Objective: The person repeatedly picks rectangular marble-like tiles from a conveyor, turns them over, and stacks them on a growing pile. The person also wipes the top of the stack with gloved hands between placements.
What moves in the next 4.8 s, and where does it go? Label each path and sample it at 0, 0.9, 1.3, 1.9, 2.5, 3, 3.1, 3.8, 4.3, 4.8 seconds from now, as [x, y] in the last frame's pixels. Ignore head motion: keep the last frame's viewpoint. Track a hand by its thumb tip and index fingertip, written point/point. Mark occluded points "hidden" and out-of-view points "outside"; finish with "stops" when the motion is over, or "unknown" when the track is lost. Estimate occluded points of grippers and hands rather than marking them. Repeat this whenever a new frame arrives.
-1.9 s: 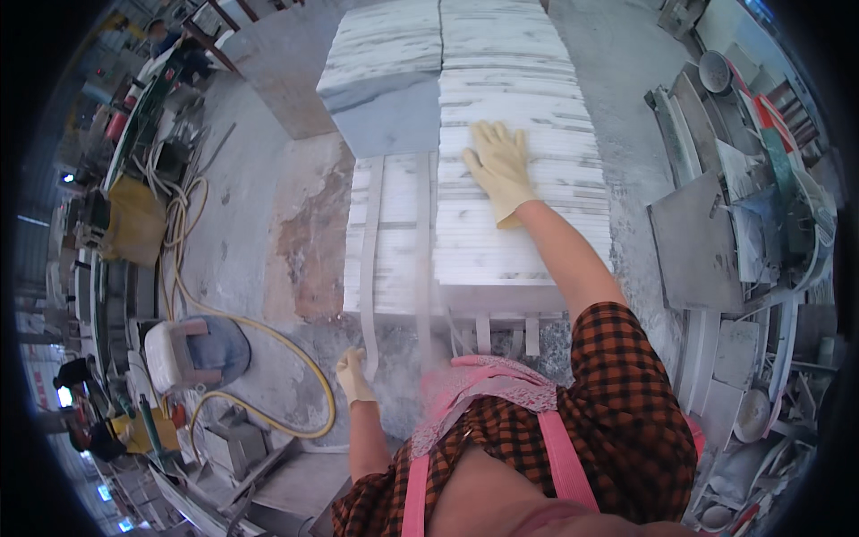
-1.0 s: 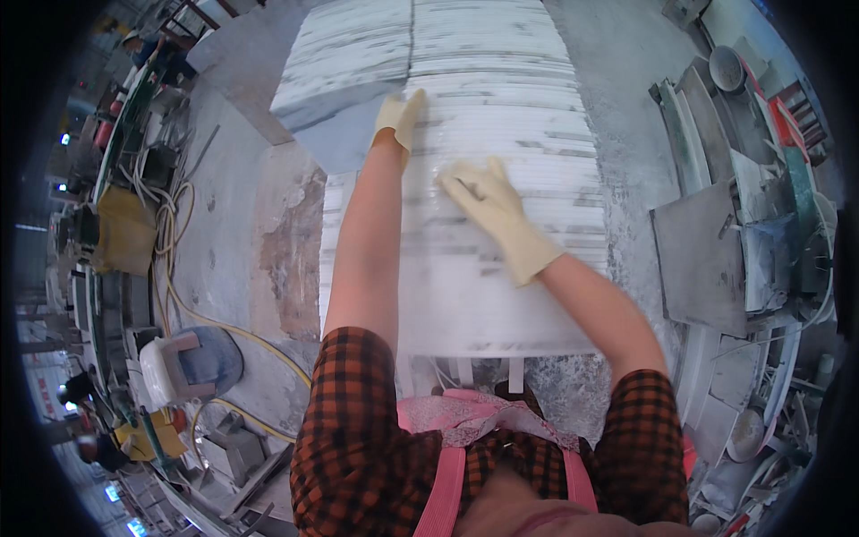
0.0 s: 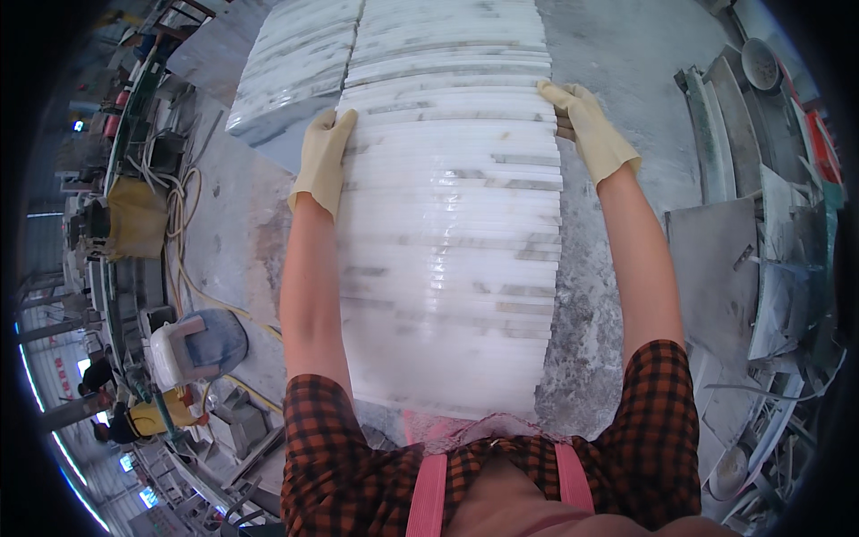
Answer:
left hand: [353, 111]/[356, 121] [321, 395]/[311, 376] [301, 417]/[318, 409] [391, 356]/[384, 331] [248, 99]/[263, 67] [326, 58]/[367, 31] [317, 50]/[362, 25] [339, 44]/[373, 25] [318, 415]/[320, 412] [433, 529]/[435, 525]
right hand: [540, 81]/[542, 93] [552, 96]/[561, 85] [617, 168]/[609, 158] [518, 237]/[512, 195] [515, 258]/[512, 210] [512, 268]/[509, 215] [511, 268]/[509, 215] [503, 258]/[506, 208] [498, 230]/[503, 186] [428, 321]/[419, 276]

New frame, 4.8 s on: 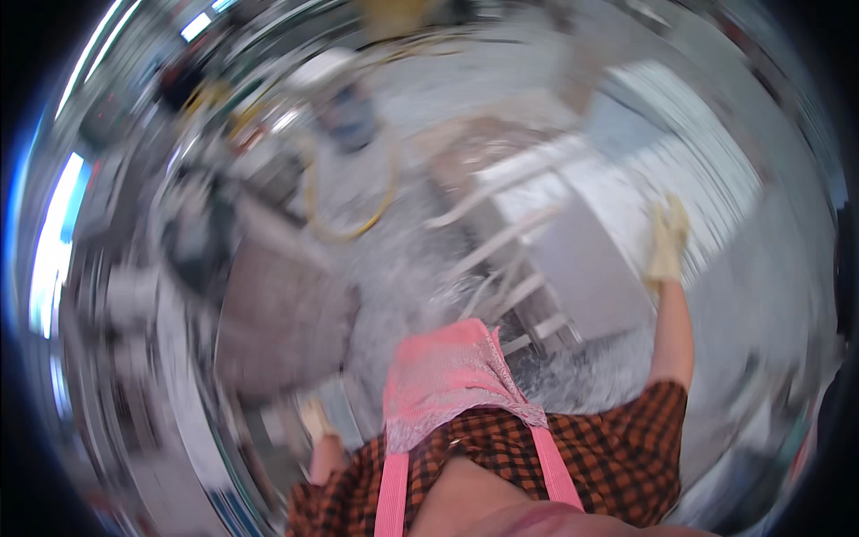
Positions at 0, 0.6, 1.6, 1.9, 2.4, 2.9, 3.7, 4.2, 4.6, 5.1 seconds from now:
white marble tile with a dark grey blotch: hidden [191, 459] [200, 454] [187, 451] [163, 445] [248, 364] [349, 237] [519, 165] [567, 172] [598, 158]
left hand: [316, 395]/[318, 396] [229, 495]/[231, 493] [197, 483]/[202, 476] [169, 464]/[175, 461] [136, 449]/[136, 445] [218, 379]/[216, 369] [296, 247]/[300, 230] [331, 202]/[341, 207] [299, 224]/[302, 234] [323, 205]/[323, 213]
right hand: [662, 213]/[670, 200] [437, 342]/[440, 344] [439, 432]/[446, 436] [445, 436]/[450, 440] [403, 426]/[411, 429] [381, 340]/[372, 358] [354, 243]/[357, 234] [515, 172]/[520, 172] [569, 169]/[572, 171] [607, 143]/[604, 150]

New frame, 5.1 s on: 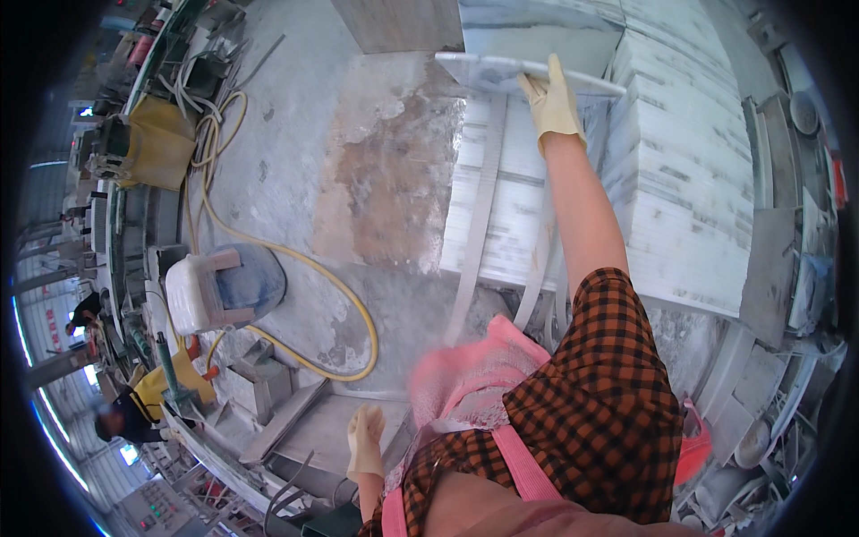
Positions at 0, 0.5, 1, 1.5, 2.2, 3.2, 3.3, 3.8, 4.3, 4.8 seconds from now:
white marble tile with a dark grey blotch: [529, 75] [529, 50] [529, 50] [530, 42] [532, 52] stops
left hand: [362, 410]/[366, 407] [355, 307]/[364, 306] [455, 86]/[438, 68] [491, 76]/[488, 68] [395, 305]/[388, 299] [461, 471]/[455, 466] [479, 477]/[474, 474] [516, 494]/[508, 492] outside outside
right hand: [548, 63]/[537, 67] [627, 52]/[639, 31] [658, 72]/[658, 53] [672, 90]/[669, 66] [647, 63]/[654, 49] [580, 397]/[572, 382] [606, 379]/[604, 364] [653, 371]/[646, 361] [640, 328]/[639, 320] [618, 402]/[615, 388]

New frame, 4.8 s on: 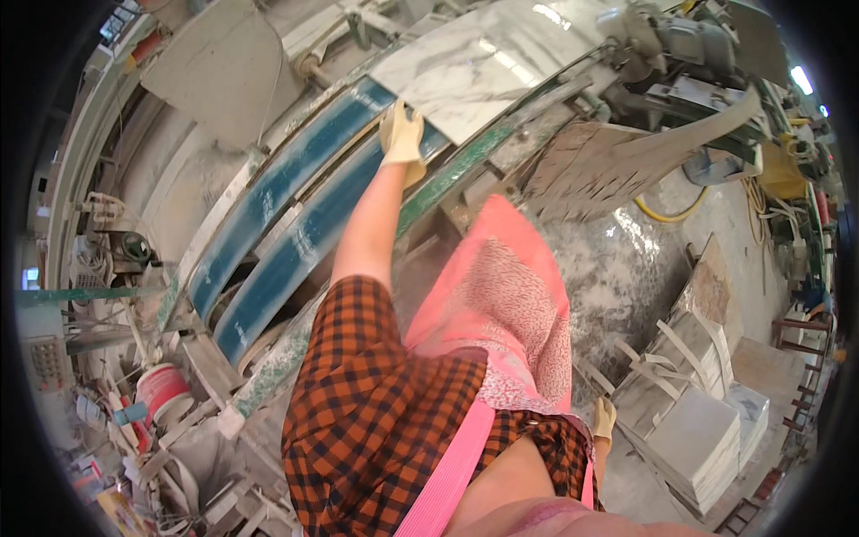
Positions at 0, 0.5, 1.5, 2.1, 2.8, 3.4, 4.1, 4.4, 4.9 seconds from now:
white marble tile with long grey veins: [444, 81] [456, 76] [471, 52] [672, 159] [715, 371] [759, 345] [757, 382] [743, 396] [738, 399]
left hand: [418, 112]/[402, 102] [420, 109]/[393, 104] [394, 21]/[398, 27] [651, 86]/[642, 65] [716, 297]/[706, 284] [735, 308]/[730, 312] [754, 371]/[752, 373] [743, 392]/[740, 395] [742, 401]/[736, 403]
right hand: [598, 399]/[598, 398] [597, 419]/[599, 416] [573, 409]/[569, 411] [618, 388]/[607, 385] [669, 389]/[667, 371] [742, 357]/[742, 352] [720, 455]/[722, 460] stops

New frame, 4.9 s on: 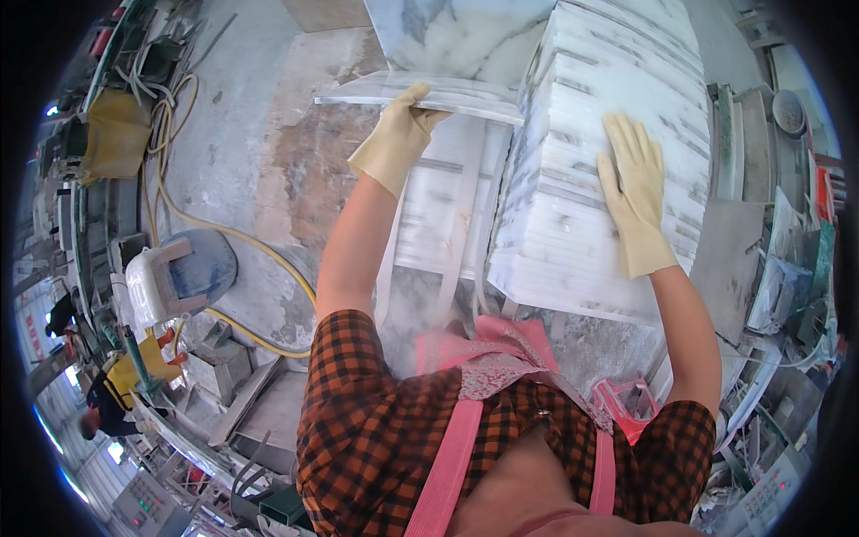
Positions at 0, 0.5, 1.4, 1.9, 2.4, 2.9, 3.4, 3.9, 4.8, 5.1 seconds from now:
white marble tile with long grey veins: [423, 95] [452, 37] [452, 31] [449, 24] stops
left hand: [420, 84]/[430, 83] [417, 47]/[408, 40] [406, 61]/[396, 47] [444, 156]/[440, 141] [502, 163]/[483, 142] [513, 170]/[513, 140] [490, 177]/[502, 142] [499, 182]/[510, 147] [391, 149]/[387, 146] [393, 155]/[380, 150]
right hand: [604, 157]/[610, 121] [610, 163]/[615, 124] [611, 177]/[617, 136] [605, 164]/[614, 126] [607, 156]/[613, 120] [610, 156]/[616, 122] [607, 157]/[615, 122] [601, 159]/[610, 125] [717, 272]/[707, 244] [717, 325]/[706, 324]

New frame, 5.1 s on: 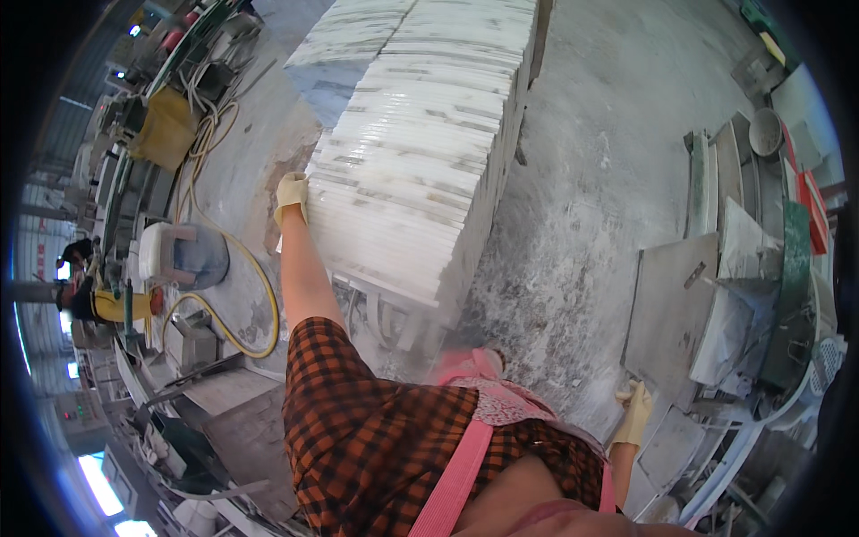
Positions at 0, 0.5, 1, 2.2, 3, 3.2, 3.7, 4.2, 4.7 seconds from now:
left hand: [305, 177]/[301, 175] [303, 193]/[302, 187] [305, 204]/[299, 195] [374, 69]/[364, 89] [381, 74]/[373, 86] [380, 69]/[374, 80] stops
right hand: [640, 375]/[628, 376] [584, 96]/[582, 92] [456, 66]/[441, 52] [464, 107]/[442, 94] [475, 102]/[448, 90] [445, 73]/[426, 61] [384, 66]/[372, 44] [380, 66]/[371, 47] [332, 4]/outside

